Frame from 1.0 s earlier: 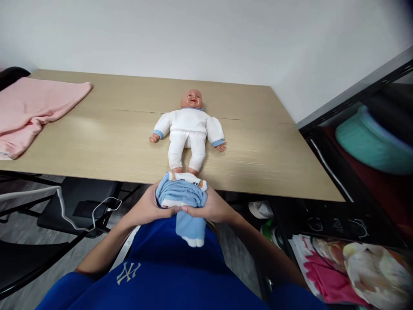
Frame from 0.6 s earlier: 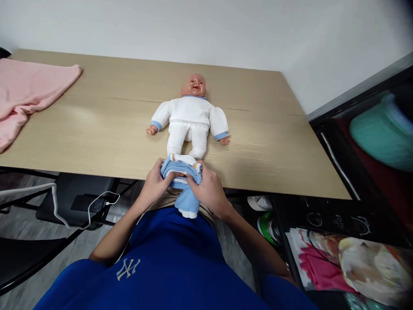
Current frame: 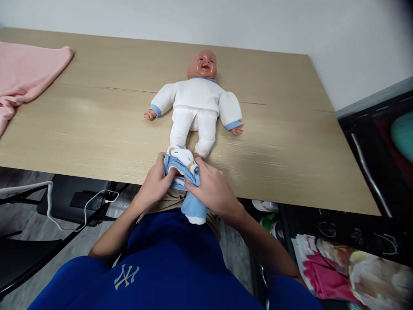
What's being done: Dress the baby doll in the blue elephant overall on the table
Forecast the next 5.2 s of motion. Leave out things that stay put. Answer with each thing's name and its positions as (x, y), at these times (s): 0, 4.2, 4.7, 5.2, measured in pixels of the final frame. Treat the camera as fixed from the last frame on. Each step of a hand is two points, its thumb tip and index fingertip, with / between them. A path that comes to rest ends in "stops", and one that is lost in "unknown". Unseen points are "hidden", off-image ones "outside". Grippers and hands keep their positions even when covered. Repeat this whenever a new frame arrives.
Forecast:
blue elephant overall: (185, 176) (191, 160) (193, 157) (195, 163)
left hand: (175, 166)/(172, 161) (174, 157)/(168, 144) (189, 150)/(185, 131) (198, 153)/(200, 142)

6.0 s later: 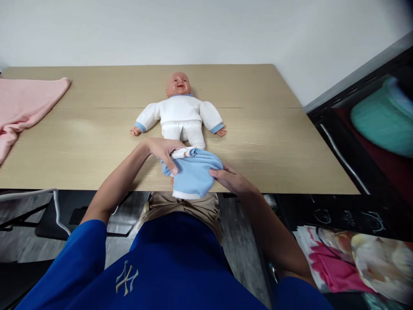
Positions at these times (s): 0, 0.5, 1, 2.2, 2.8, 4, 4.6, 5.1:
blue elephant overall: (193, 170) (195, 168) (202, 172) (205, 161) (199, 156) (187, 153) (183, 135) (184, 140)
baby doll: (180, 116) (180, 116) (180, 116) (180, 116) (180, 116) (180, 116) (182, 121) (184, 125)
left hand: (176, 180)/(185, 171) (194, 167)/(201, 162) (198, 172)/(195, 163) (200, 160)/(199, 152) (193, 161)/(191, 155) (169, 151)/(164, 149) (167, 114)/(160, 122) (161, 125)/(159, 131)
right hand: (203, 170)/(193, 165) (198, 181)/(190, 177) (204, 174)/(208, 167) (213, 159)/(212, 157) (207, 158)/(207, 153) (207, 134)/(205, 135) (201, 111)/(204, 116) (202, 122)/(198, 121)

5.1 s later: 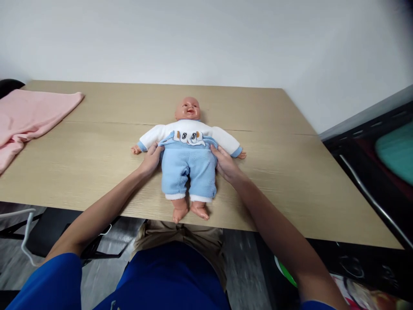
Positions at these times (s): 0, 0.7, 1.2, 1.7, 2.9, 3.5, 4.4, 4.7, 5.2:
left hand: (165, 145)/(163, 150) (178, 134)/(171, 139) (168, 146)/(165, 151) (170, 146)/(170, 147) (168, 140)/(172, 146) (166, 143)/(165, 146) (169, 141)/(170, 142) (163, 134)/(162, 142) (160, 134)/(159, 141)
right hand: (209, 145)/(205, 142) (203, 135)/(205, 142) (213, 146)/(210, 146) (210, 151)/(211, 154) (218, 143)/(211, 145) (217, 146)/(214, 147) (222, 141)/(221, 147) (211, 144)/(214, 148) (163, 125)/(154, 121)

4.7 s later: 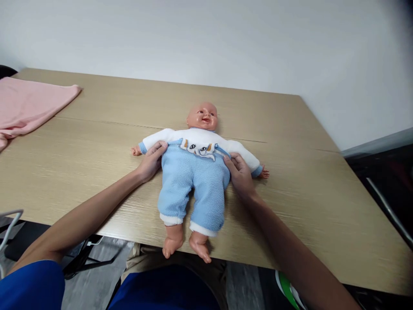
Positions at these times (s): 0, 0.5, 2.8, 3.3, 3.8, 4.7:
right hand: (222, 156)/(224, 159) (167, 131)/(158, 125) (189, 125)/(190, 130) (194, 126)/(193, 128) (193, 127)/(195, 128) (237, 167)/(241, 155)

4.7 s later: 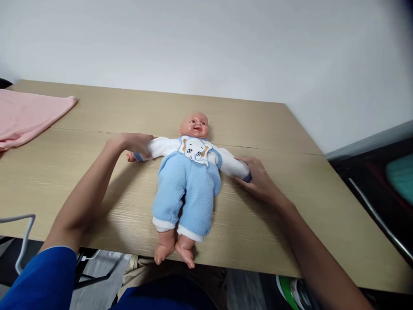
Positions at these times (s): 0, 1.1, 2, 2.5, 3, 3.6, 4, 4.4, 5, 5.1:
left hand: (153, 158)/(155, 143) (224, 157)/(221, 155) (216, 147)/(212, 146) (211, 143)/(210, 141) (201, 141)/(203, 139) (200, 141)/(204, 138) (206, 143)/(206, 139) (206, 144)/(207, 139) (202, 140)/(206, 136) (200, 140)/(206, 136)
right hand: (230, 173)/(233, 161) (213, 167)/(216, 159) (225, 151)/(227, 155) unknown

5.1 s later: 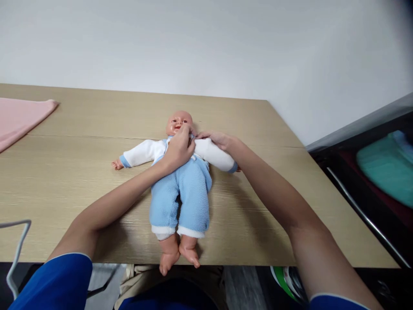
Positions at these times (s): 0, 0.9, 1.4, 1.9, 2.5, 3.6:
left hand: (191, 141)/(195, 136) (166, 154)/(163, 153) (161, 160)/(154, 166) (160, 162)/(149, 161) (175, 269)/(158, 225) (210, 166)/(210, 147)
right hand: (193, 140)/(195, 142) (205, 159)/(206, 161) (192, 203)/(186, 192) (177, 249)/(174, 227) (174, 253)/(171, 225) unknown

